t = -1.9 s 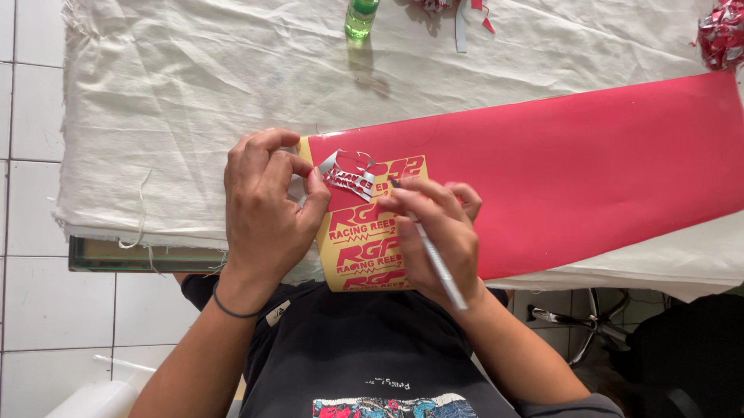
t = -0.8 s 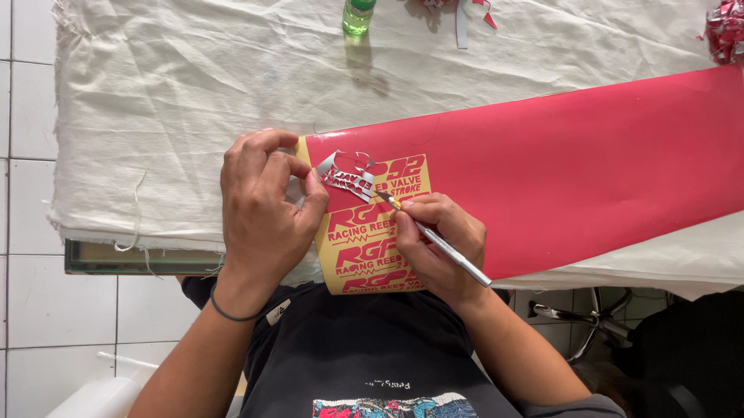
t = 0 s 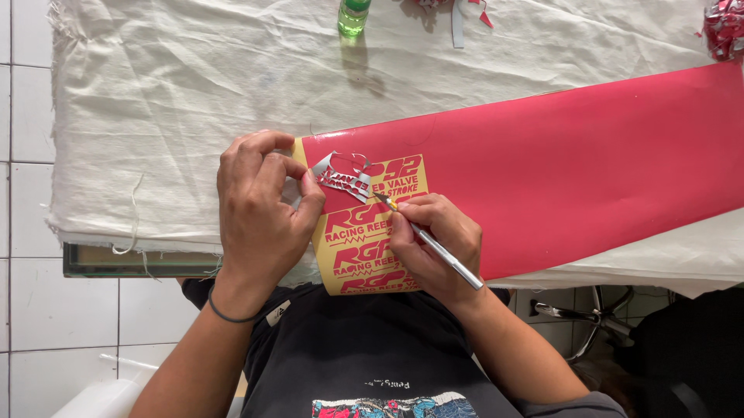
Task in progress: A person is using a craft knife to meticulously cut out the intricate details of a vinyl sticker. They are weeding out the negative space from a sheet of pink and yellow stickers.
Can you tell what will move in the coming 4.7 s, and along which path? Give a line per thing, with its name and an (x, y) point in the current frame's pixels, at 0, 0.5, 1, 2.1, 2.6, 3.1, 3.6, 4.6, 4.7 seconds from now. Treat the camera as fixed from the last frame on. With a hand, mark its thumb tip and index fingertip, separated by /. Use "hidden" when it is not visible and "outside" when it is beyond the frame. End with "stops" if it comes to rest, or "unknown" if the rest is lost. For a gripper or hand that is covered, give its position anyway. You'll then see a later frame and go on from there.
silver craft knife: (428, 239) (427, 241) (423, 239) (423, 243) (422, 249) (399, 251) (495, 191) (425, 229) (425, 231)
left hand: (305, 176)/(301, 180) (303, 176)/(299, 180) (303, 176)/(299, 182) (301, 178)/(297, 183) (303, 177)/(298, 183) (293, 177)/(290, 181) (310, 184)/(345, 153) (285, 172)/(311, 182) (281, 171)/(308, 183)
right hand: (394, 211)/(399, 211) (393, 213)/(397, 213) (389, 212)/(394, 211) (389, 216)/(394, 212) (391, 218)/(386, 199) (373, 221)/(364, 200) (479, 173)/(468, 148) (390, 208)/(395, 203) (389, 210)/(395, 204)

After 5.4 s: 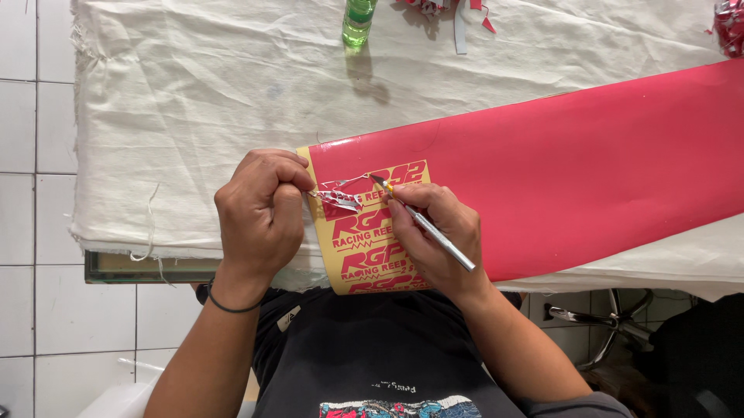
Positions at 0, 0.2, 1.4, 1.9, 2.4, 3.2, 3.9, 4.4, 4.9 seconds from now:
silver craft knife: (423, 222) (420, 222) (427, 228) (424, 235) (427, 236) (423, 240) (416, 236) (410, 233) (430, 230)
strip of pink and white waste vinyl: (338, 197) (338, 198) (334, 201) (330, 200) (327, 201) (325, 202) (319, 201) (317, 201) (313, 202)
left hand: (281, 177)/(306, 193) (280, 178)/(305, 195) (275, 181)/(299, 199) (270, 180)/(294, 198) (268, 179)/(292, 195) (267, 180)/(291, 195) (257, 178)/(281, 192) stops
right hand: (394, 205)/(398, 193) (393, 205)/(398, 195) (392, 211)/(396, 202) (385, 219)/(391, 215) (390, 219)/(394, 213) (386, 223)/(388, 218) (380, 223)/(383, 215) (374, 220)/(375, 209) (391, 214)/(393, 206)

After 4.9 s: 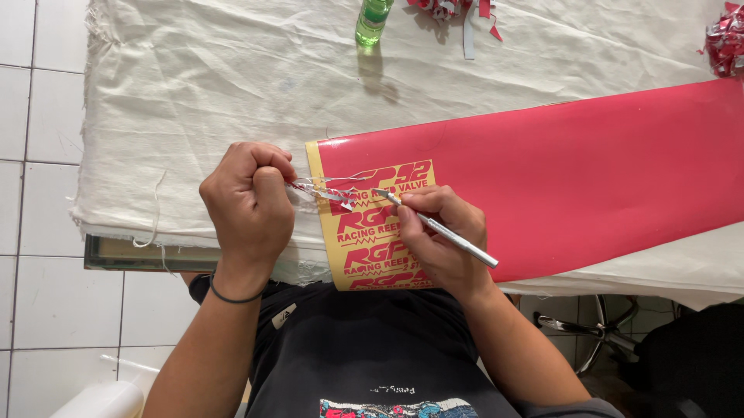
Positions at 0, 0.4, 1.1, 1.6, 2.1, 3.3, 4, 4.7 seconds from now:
silver craft knife: (436, 226) (424, 224) (415, 220) (433, 224) (429, 232) (450, 211) (447, 208) (446, 226)
left hand: (263, 169)/(286, 183) (265, 168)/(288, 183) (265, 169)/(288, 183) (261, 171)/(284, 183) (259, 170)/(282, 181) (255, 169)/(281, 178) (251, 181)/(278, 183) (250, 174)/(279, 171)
right hand: (398, 210)/(401, 201) (392, 206)/(396, 198) (379, 209)/(379, 192) (395, 213)/(395, 199) (385, 219)/(385, 207) (412, 193)/(416, 180) (418, 188)/(417, 182) (417, 206)/(420, 193)

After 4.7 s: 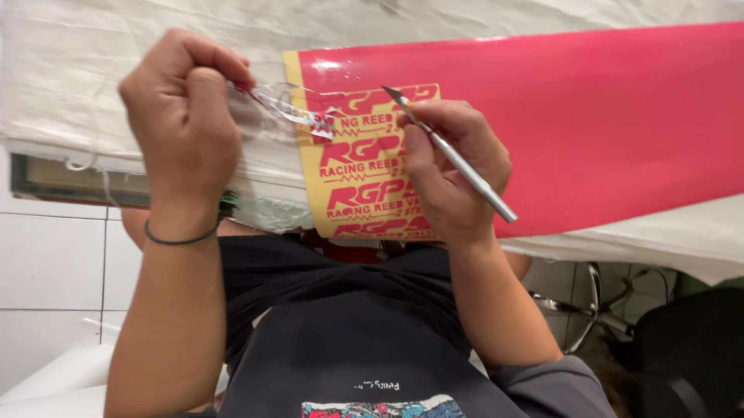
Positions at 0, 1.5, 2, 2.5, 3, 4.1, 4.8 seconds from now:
silver craft knife: (449, 152) (405, 165) stops
strip of pink and white waste vinyl: (296, 113) (285, 94) (293, 96) (293, 97) (282, 99) stops
right hand: (414, 128)/(418, 109) (363, 148)/(370, 138) (369, 148)/(375, 140) (369, 146)/(375, 140) (372, 145)/(374, 139) (368, 144)/(365, 137) (368, 142)/(363, 136)

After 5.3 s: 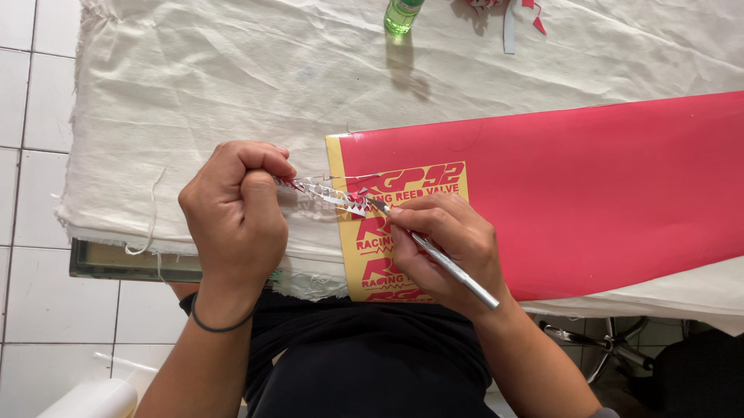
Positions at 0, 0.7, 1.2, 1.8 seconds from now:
silver craft knife: (434, 252) (442, 253) (414, 265) (518, 221)
left hand: (252, 176)/(289, 175) (249, 175)/(286, 174) (240, 174)/(277, 172) (235, 180)/(269, 183)
right hand: (396, 224)/(395, 221) (401, 223)/(402, 219) (385, 229)/(368, 209) (465, 191)/(482, 166)

